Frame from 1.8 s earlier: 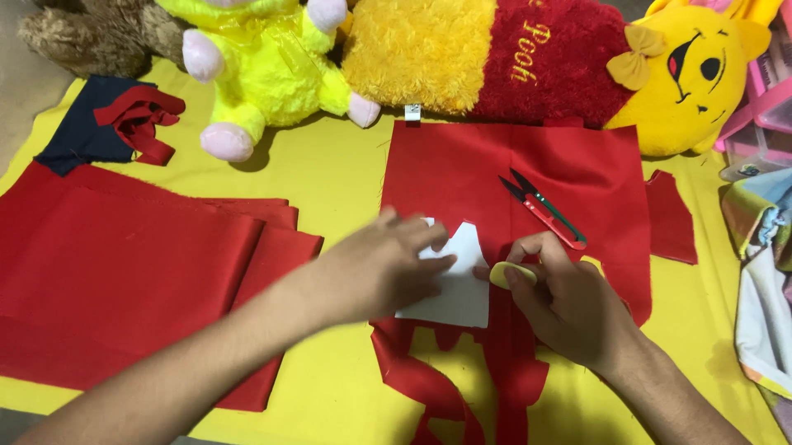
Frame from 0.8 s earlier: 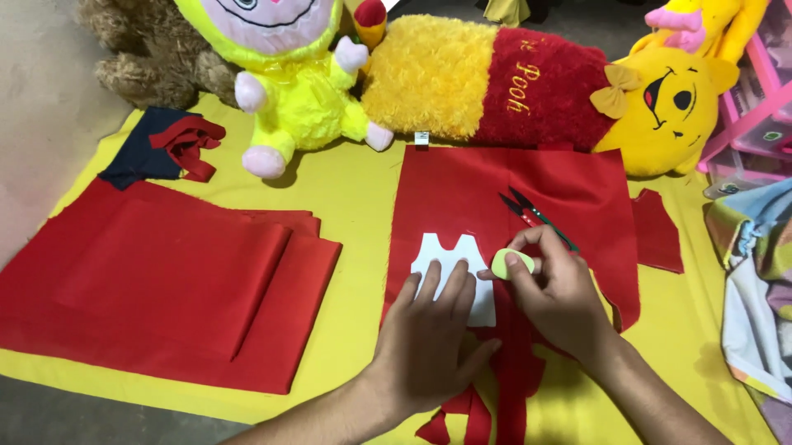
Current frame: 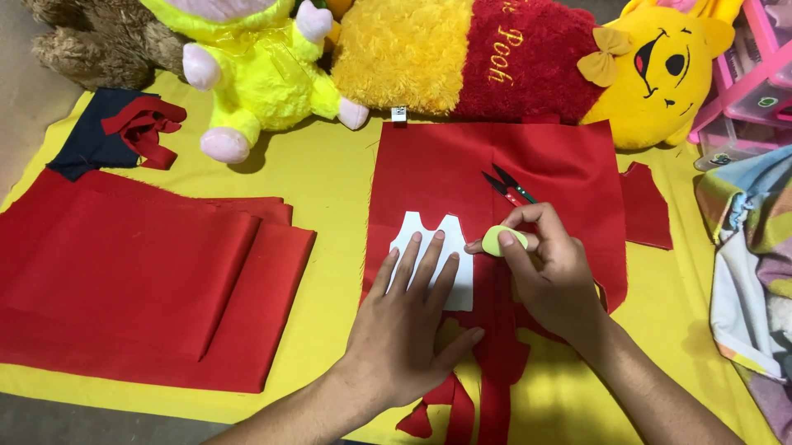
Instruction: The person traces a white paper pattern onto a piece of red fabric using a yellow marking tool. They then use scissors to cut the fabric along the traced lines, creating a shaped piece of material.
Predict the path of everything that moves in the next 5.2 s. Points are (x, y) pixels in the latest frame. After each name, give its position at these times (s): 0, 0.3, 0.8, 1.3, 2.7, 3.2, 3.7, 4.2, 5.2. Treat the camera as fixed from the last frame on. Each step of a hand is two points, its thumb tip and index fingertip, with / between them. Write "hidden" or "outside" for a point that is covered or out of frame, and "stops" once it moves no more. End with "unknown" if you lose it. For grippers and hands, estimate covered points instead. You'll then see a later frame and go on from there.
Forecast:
yellow tailor's chalk: (502, 241) (494, 227) (465, 198) (457, 202) (430, 223) (445, 199) (441, 206) (442, 207) (432, 202)
right hand: (500, 235)/(507, 236) (493, 230)/(488, 223) (469, 197)/(466, 191) (464, 202)/(454, 193) (438, 219)/(427, 222) (452, 198)/(444, 191) (454, 203)/(440, 199) (452, 204)/(440, 201) (437, 196)/(452, 206)

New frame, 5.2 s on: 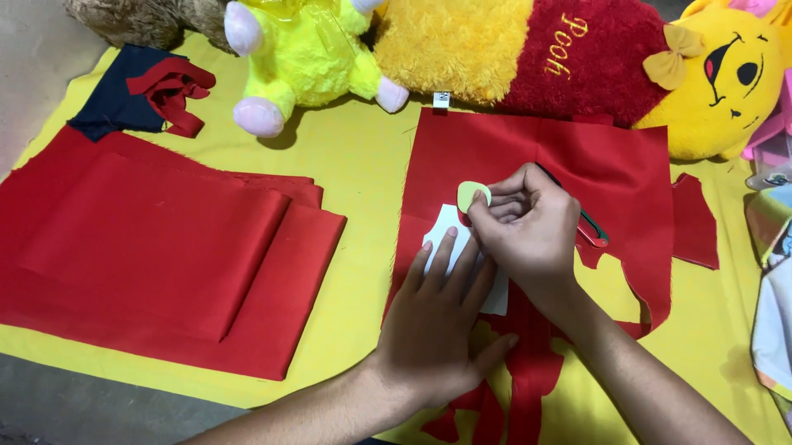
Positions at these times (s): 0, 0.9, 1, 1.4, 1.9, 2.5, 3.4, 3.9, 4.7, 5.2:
yellow tailor's chalk: (473, 197) (470, 199) (472, 209) (485, 196) (468, 209) (487, 202) (466, 212) (482, 207) (448, 191) (497, 170)
right hand: (478, 191)/(494, 202) (474, 196)/(488, 206) (479, 209)/(493, 214) (492, 194)/(505, 195) (477, 206)/(482, 207) (497, 202)/(505, 196) (476, 212)/(478, 207) (493, 207)/(501, 197) (457, 190)/(465, 184) (506, 166)/(517, 162)

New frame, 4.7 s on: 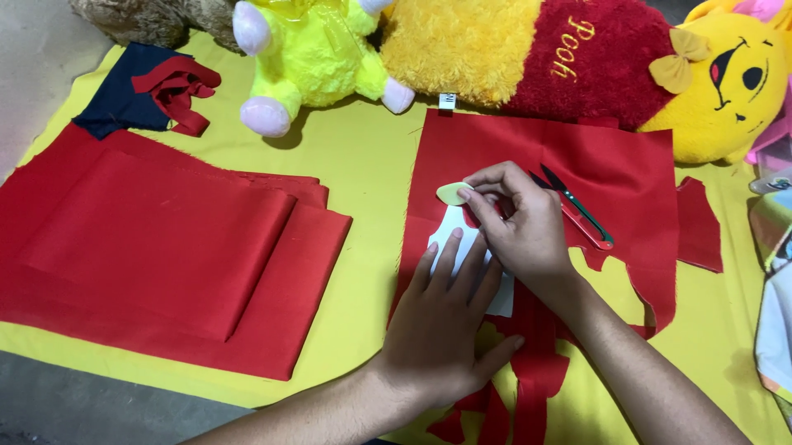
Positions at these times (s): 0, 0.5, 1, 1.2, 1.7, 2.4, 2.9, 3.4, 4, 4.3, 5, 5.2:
yellow tailor's chalk: (454, 193) (503, 172) (503, 193) (499, 197) (487, 207) (477, 216) (458, 229) (431, 236) (428, 235) (427, 237) (425, 254) (424, 263)
left hand: (523, 339)/(498, 255) (523, 340)/(498, 258) (525, 324)/(503, 243) (489, 303)/(493, 263) (434, 264)/(478, 198) (448, 251)/(468, 169) (446, 221)/(461, 172) (443, 229)/(464, 172) stops
right hand: (463, 191)/(471, 186) (512, 168)/(523, 164) (515, 194)/(522, 193) (513, 196)/(515, 191) (503, 202)/(499, 198) (494, 209)/(491, 200) (471, 220)/(474, 210) (440, 240)/(443, 230) (438, 241)/(437, 233) (437, 241)/(436, 232) (438, 257)/(438, 245) (438, 267)/(434, 254)

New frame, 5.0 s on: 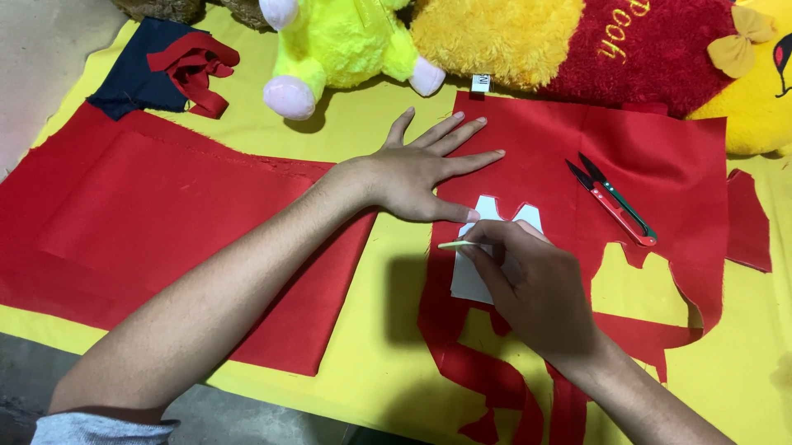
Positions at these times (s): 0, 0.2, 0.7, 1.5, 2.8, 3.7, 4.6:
yellow tailor's chalk: (457, 245) (456, 254) (453, 277) (465, 224) (506, 206) (525, 195) (507, 191)
right hand: (471, 248)/(471, 235) (471, 259)/(467, 245) (466, 281)/(464, 262) (476, 224)/(482, 217) (526, 206)/(526, 198) (537, 191)/(535, 184) (510, 202)/(507, 191)

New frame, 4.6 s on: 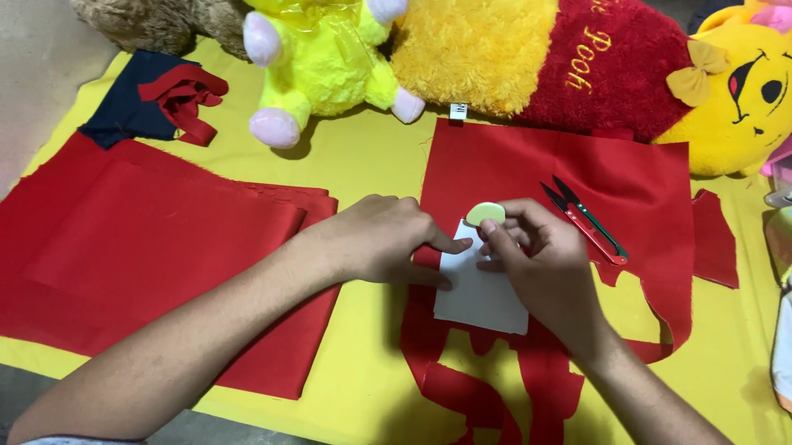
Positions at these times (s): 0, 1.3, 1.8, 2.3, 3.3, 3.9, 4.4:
yellow tailor's chalk: (485, 215) (440, 236) (448, 234) (484, 193) (477, 234) (443, 250) (442, 249)
left hand: (446, 286)/(460, 257) (439, 286)/(453, 254) (436, 286)/(456, 251) (436, 284)/(462, 246) (445, 292)/(467, 245) (448, 297)/(458, 251) (448, 297)/(443, 251)
right hand: (488, 226)/(485, 215) (453, 237)/(427, 222) (465, 230)/(438, 220) (494, 194)/(485, 178) (486, 239)/(483, 227) (459, 248)/(451, 244) (461, 253)/(445, 244)

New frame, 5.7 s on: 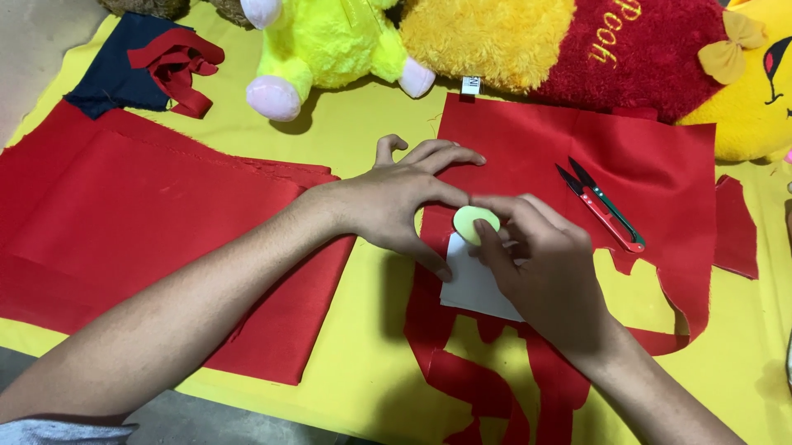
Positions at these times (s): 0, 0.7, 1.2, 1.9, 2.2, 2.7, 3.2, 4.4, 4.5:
yellow tailor's chalk: (475, 224) (474, 224) (472, 230) (459, 321) (564, 220) (590, 209) (584, 218) (614, 194) (614, 194)
white paper pattern: (488, 265) (488, 265) (488, 265) (488, 265) (488, 265) (488, 265) (493, 258) (759, 377) (759, 377)
left hand: (448, 283)/(481, 229) (445, 285)/(477, 235) (445, 199)/(472, 233) (441, 206)/(485, 226) (462, 261)/(492, 218) (454, 284)/(515, 213) (462, 311)/(500, 219) (620, 439)/(646, 396) outside
right hand: (478, 226)/(472, 206) (467, 224)/(476, 219) (466, 228)/(474, 225) (472, 308)/(497, 317) (585, 203)/(606, 202) (614, 193)/(631, 193) (593, 214)/(598, 191) (791, 347)/outside (776, 326)/outside

